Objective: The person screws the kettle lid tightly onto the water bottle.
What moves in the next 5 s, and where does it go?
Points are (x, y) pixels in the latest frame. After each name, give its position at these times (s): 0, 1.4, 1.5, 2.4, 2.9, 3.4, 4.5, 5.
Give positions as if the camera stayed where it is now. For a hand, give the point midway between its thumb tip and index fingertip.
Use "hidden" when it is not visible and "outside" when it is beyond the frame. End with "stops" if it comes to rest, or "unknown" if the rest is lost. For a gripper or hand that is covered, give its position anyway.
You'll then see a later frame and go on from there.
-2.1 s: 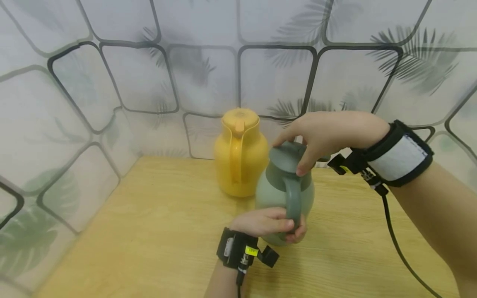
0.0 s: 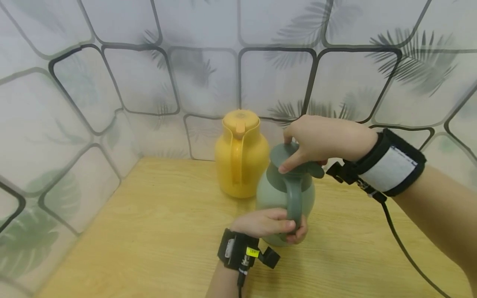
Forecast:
right hand: (284, 162) (294, 166) (293, 166) stops

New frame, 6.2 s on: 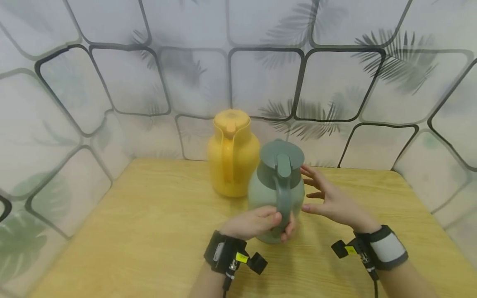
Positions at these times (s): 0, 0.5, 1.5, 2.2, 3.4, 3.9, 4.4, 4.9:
green thermos kettle: (277, 195) (276, 194) (277, 193) (277, 193) (288, 154) stops
green kettle lid: (282, 155) (282, 155) (282, 155) (282, 155) (294, 117) (292, 116) (290, 119) (290, 120)
left hand: (284, 226) (287, 225) (286, 223) (287, 221) (295, 170) (294, 165) stops
right hand: (301, 184) (293, 192) (291, 193) (293, 193) (302, 153) (300, 151) stops

